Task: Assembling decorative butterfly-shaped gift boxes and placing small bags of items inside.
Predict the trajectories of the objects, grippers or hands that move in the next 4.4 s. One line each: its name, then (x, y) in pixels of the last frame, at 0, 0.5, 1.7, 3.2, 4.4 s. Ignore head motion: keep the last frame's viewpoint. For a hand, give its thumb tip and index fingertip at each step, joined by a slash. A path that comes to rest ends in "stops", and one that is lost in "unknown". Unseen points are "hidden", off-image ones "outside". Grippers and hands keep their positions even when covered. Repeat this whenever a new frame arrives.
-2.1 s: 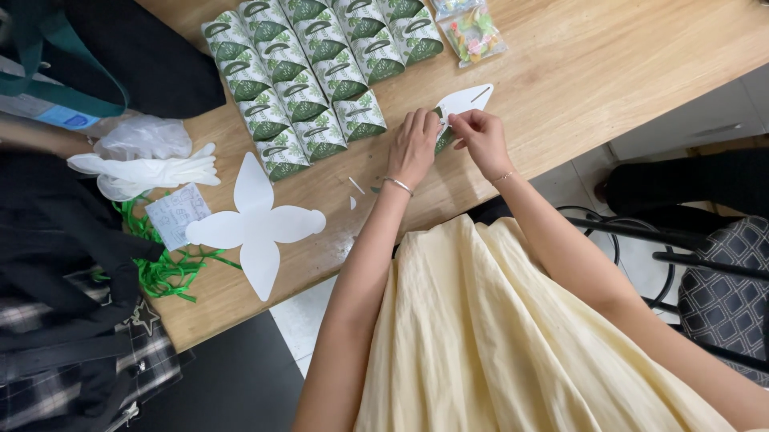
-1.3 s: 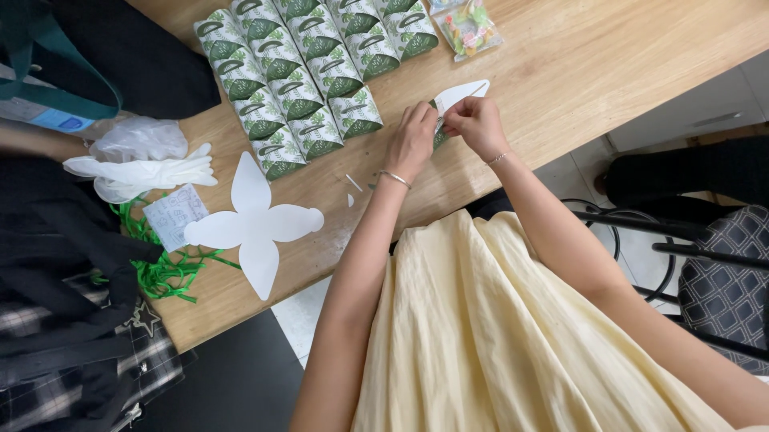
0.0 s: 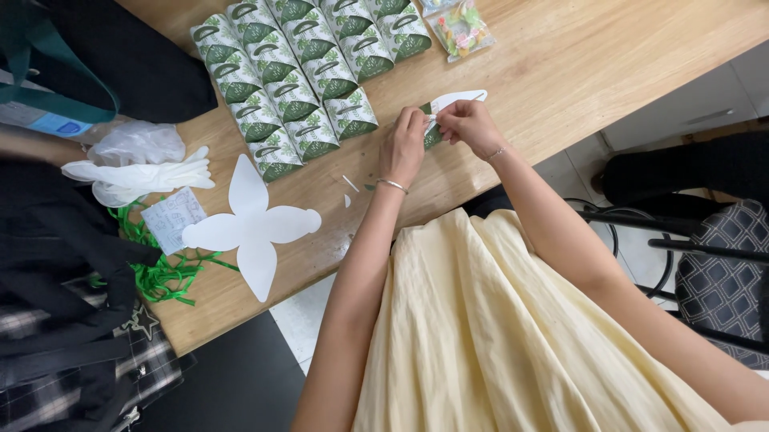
green leaf-patterned gift box: (434, 125) (431, 128) (386, 126) (418, 145) (420, 168)
left hand: (426, 127)/(425, 121) (434, 160)/(414, 112) (421, 144)/(359, 115) (438, 152)/(386, 89) (432, 174)/(399, 106)
right hand: (442, 117)/(441, 120) (474, 106)/(479, 102) (436, 112)/(426, 91) (469, 155)/(460, 102) (459, 179)/(452, 139)

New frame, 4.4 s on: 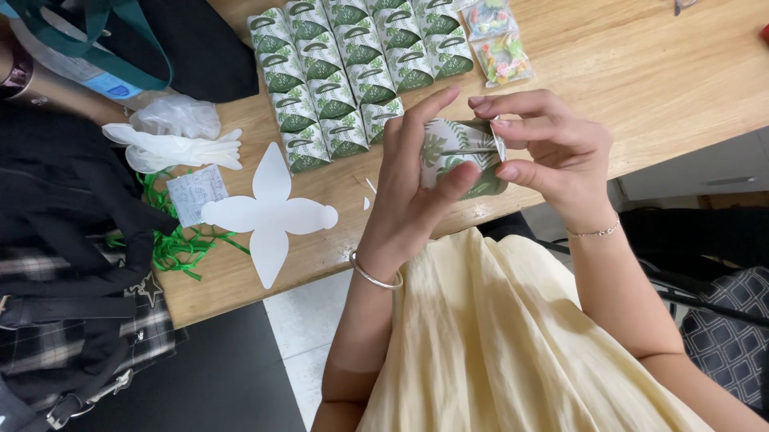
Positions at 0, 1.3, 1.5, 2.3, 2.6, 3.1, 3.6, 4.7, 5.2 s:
green leaf-patterned gift box: (463, 156) (466, 168) (464, 172) (451, 168) (454, 161) (442, 141) (450, 134) (441, 167) (444, 172)
left hand: (476, 161)/(451, 97) (463, 174)/(458, 122) (458, 178)/(455, 125) (445, 158)/(441, 114) (448, 136)/(441, 96) (447, 131)/(427, 142) (442, 118)/(431, 125) (434, 132)/(429, 141) (432, 182)/(419, 152)
right hand: (498, 172)/(497, 133) (484, 215)/(536, 151) (476, 213)/(519, 162) (471, 186)/(468, 157) (471, 158)/(483, 145) (462, 146)/(454, 135) (466, 129)/(464, 124) (462, 140)/(462, 123) (451, 173)/(465, 124)

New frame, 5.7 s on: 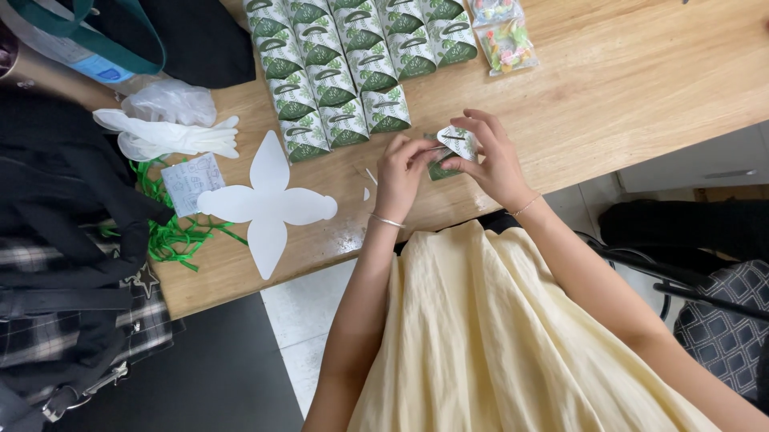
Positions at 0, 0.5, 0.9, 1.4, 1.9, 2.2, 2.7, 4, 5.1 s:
green leaf-patterned gift box: (449, 151) (437, 175) (440, 174) (438, 175) (429, 178) (429, 177) (430, 177) (427, 178) (434, 173)
left hand: (437, 154)/(433, 145) (434, 167)/(433, 163) (436, 170)/(437, 165) (434, 179)/(435, 173) (423, 185)/(413, 172) (425, 174)/(416, 183) (424, 171)/(419, 174) stops
right hand: (442, 167)/(454, 120) (453, 165)/(453, 151) (451, 172)/(452, 165) (453, 176)/(448, 170) (434, 184)/(430, 178) (433, 178)/(436, 173) (440, 175)/(438, 174) (439, 181)/(435, 174) (446, 180)/(442, 164)

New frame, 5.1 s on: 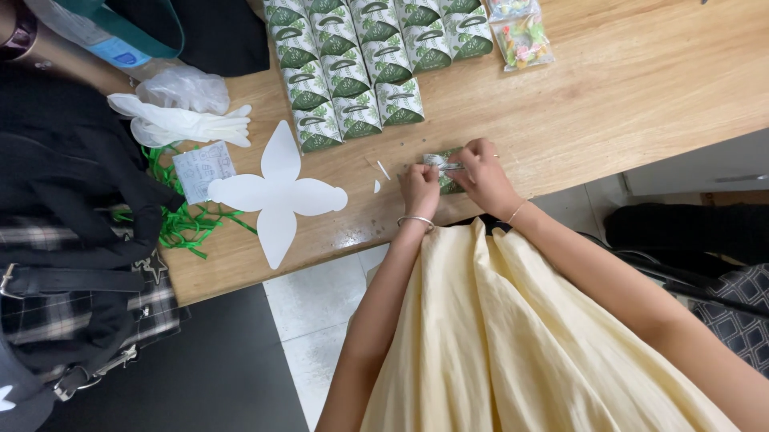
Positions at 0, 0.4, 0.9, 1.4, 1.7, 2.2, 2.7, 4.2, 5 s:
green leaf-patterned gift box: (443, 170) (449, 142) (487, 69) (527, 66) (530, 66) (474, 76) (468, 99) (517, 141) (493, 131)
left hand: (437, 169)/(429, 172) (441, 143)/(437, 137) (462, 121)/(441, 63) (497, 155)/(443, 58) (507, 157)/(442, 67) (492, 115)/(438, 62) (470, 108)/(430, 73) (504, 210)/(467, 108) (492, 178)/(445, 91)
right hand: (455, 177)/(452, 161) (468, 151)/(478, 116) (471, 134)/(559, 43) (548, 157)/(604, 24) (550, 157)/(593, 28) (484, 128)/(526, 33) (521, 103)/(507, 58) (535, 173)/(526, 77) (503, 189)/(509, 60)

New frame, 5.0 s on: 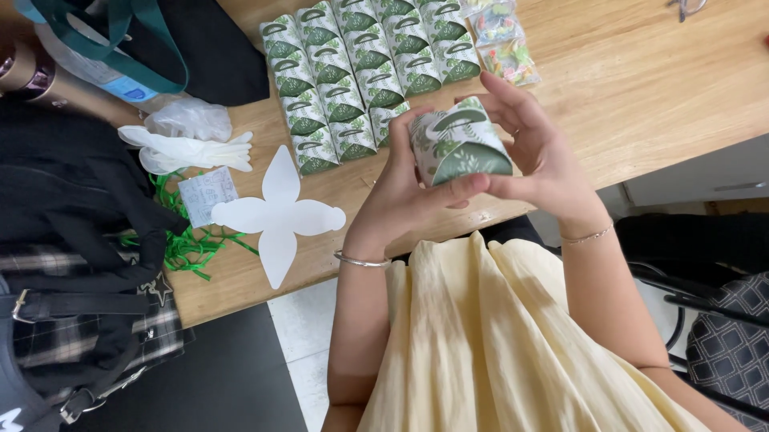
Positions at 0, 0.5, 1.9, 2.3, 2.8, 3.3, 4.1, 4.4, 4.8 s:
green leaf-patterned gift box: (460, 144) (464, 140) (426, 122) (407, 132) stops
white butterfly-shaped box template: (279, 216) (279, 216) (288, 211) (277, 204) (236, 209) (335, 192) (418, 200) (422, 206) (458, 221)
left hand: (475, 187)/(431, 106) (471, 183)/(440, 120) (288, 233)/(252, 233) (291, 232)/(247, 233) (246, 246)/(228, 243) (316, 238)/(251, 209) (424, 107)/(422, 111) (407, 112)/(409, 108) (402, 104)/(404, 115)
right hand: (485, 198)/(486, 76) (484, 162)/(480, 90) (448, 152)/(443, 125) (436, 178)/(428, 177) (407, 184)/(400, 180) (408, 114)/(414, 116) (440, 96)/(438, 72) (402, 152)/(408, 73) (415, 112)/(414, 99)

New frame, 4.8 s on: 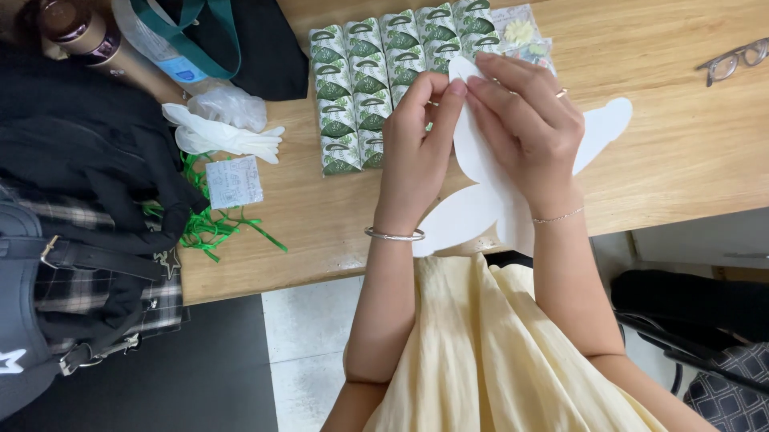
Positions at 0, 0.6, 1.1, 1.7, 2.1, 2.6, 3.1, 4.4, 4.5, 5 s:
white butterfly-shaped box template: (499, 192) (501, 191) (505, 193) (448, 162) (417, 124) (391, 91) (487, 168) (486, 172) (486, 172) (489, 196)
small white paper strip: hidden hidden hidden (463, 123) (463, 164) (463, 196) hidden hidden hidden hidden
left hand: (460, 87)/(458, 99) (455, 86)/(463, 86) (460, 85)/(468, 89) (404, 72)/(412, 80) (289, 80)/(299, 80) (253, 106)/(256, 95) (419, 98)/(342, 46) (496, 119)/(483, 120) (492, 119)/(480, 117) (503, 122)/(492, 109)
right hand: (469, 95)/(473, 80) (475, 90)/(478, 84) (498, 95)/(485, 89) (506, 135)/(487, 127) (514, 140)/(514, 138) (489, 151)/(476, 139) (508, 117)/(512, 118) (508, 102)/(510, 105) (508, 104)/(509, 102) (498, 119)/(516, 114)

